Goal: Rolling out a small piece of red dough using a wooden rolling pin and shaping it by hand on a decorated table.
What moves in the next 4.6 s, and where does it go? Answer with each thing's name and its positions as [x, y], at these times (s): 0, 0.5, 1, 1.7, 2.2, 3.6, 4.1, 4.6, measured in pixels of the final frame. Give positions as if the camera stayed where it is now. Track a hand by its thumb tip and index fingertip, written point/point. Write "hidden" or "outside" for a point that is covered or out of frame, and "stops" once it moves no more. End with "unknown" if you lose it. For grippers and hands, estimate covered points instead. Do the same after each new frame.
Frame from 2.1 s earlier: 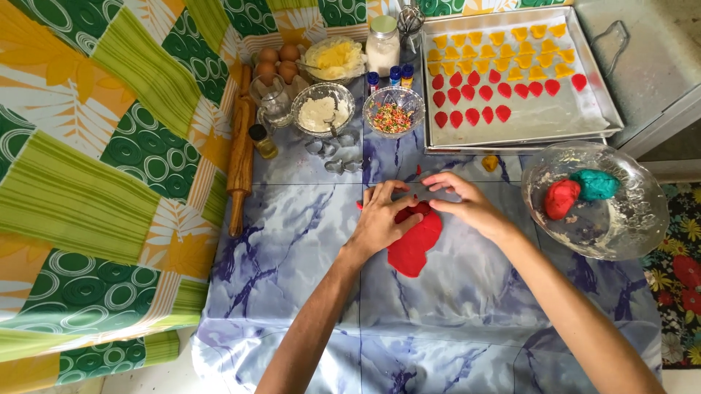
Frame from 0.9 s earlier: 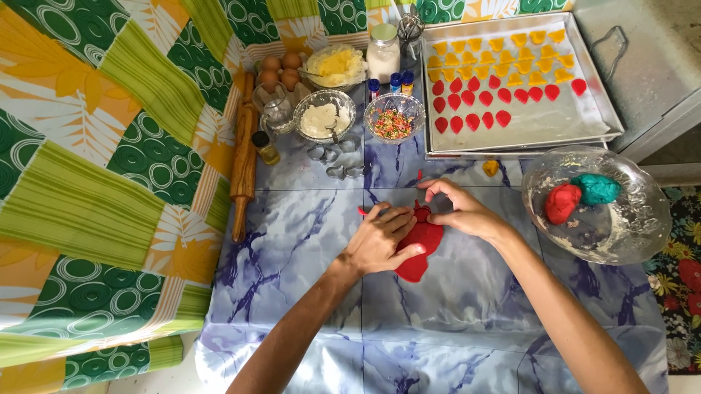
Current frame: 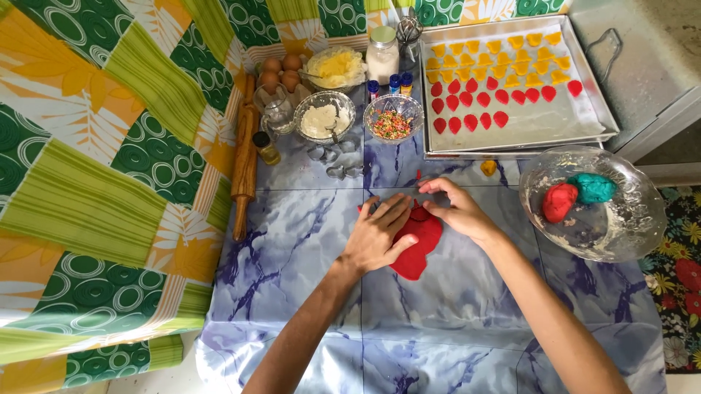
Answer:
left hand: [418, 238]/[410, 211] [416, 228]/[410, 212] [409, 224]/[409, 213] [408, 224]/[409, 214] [407, 224]/[409, 214] [405, 225]/[406, 218] [402, 224]/[403, 214] [399, 220]/[401, 212]
right hand: [422, 205]/[419, 191] [420, 207]/[419, 191] [421, 207]/[419, 192] [416, 206]/[418, 191] [426, 207]/[422, 187] [421, 223]/[418, 201] [428, 221]/[420, 195] [422, 224]/[416, 198]

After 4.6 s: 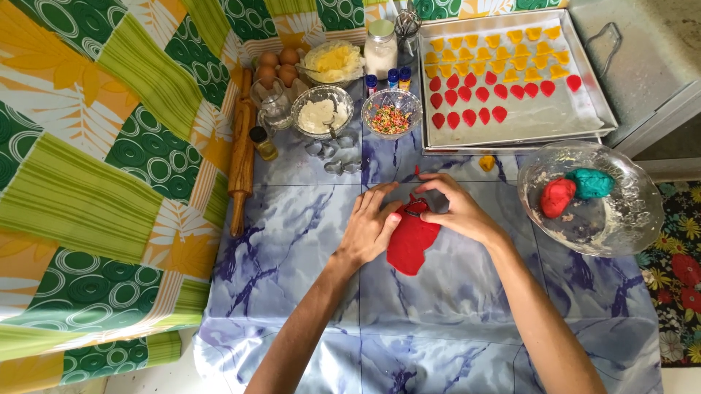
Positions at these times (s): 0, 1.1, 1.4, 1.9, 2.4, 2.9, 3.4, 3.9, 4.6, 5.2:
small metal cookie cutter: [416, 209] [417, 208] [416, 210] [417, 208] [426, 195] hidden hidden hidden hidden hidden
left hand: [397, 216]/[399, 209] [400, 217]/[404, 213] [412, 221]/[403, 205] [406, 213]/[405, 199] [399, 208]/[401, 197] [402, 211]/[399, 208] [402, 210]/[399, 208] [397, 207]/[396, 209] [401, 215]/[406, 210] [403, 214]/[403, 210]
right hand: [420, 220]/[414, 195] [442, 205]/[427, 203] [438, 205]/[424, 204] [421, 219]/[417, 198] [425, 206]/[426, 187] [428, 205]/[423, 200] [420, 205]/[422, 199] [420, 197]/[423, 195] [437, 202]/[424, 198] [435, 205]/[424, 201]

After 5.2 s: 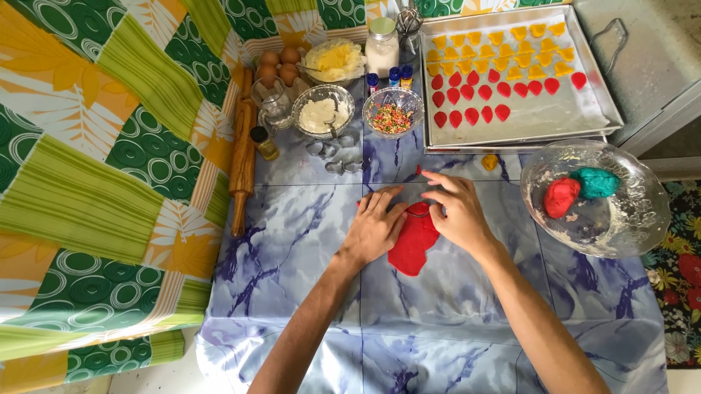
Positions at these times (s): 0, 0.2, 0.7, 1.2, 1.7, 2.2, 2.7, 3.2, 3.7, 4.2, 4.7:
red teardrop dough cutout: [418, 208] [418, 208] [416, 209] [415, 206] [424, 197] [419, 204] [419, 202] [412, 204] [406, 209] [439, 179] [523, 107]
left hand: [404, 213]/[404, 209] [404, 213]/[404, 209] [405, 212]/[405, 208] [406, 212]/[402, 209] [400, 206]/[399, 199] [405, 214]/[405, 209] [405, 214]/[402, 211] [409, 212]/[401, 213] [398, 205]/[398, 206] [383, 193]/[389, 189] [383, 194]/[389, 191]
right hand: [437, 204]/[425, 200] [432, 210]/[422, 203] [422, 207]/[424, 203] [416, 209]/[414, 192] [417, 205]/[416, 192] [413, 215]/[416, 200] [417, 206]/[417, 195] [412, 207]/[412, 195] [406, 216]/[405, 206] [440, 180]/[441, 170] [526, 105]/[525, 98]

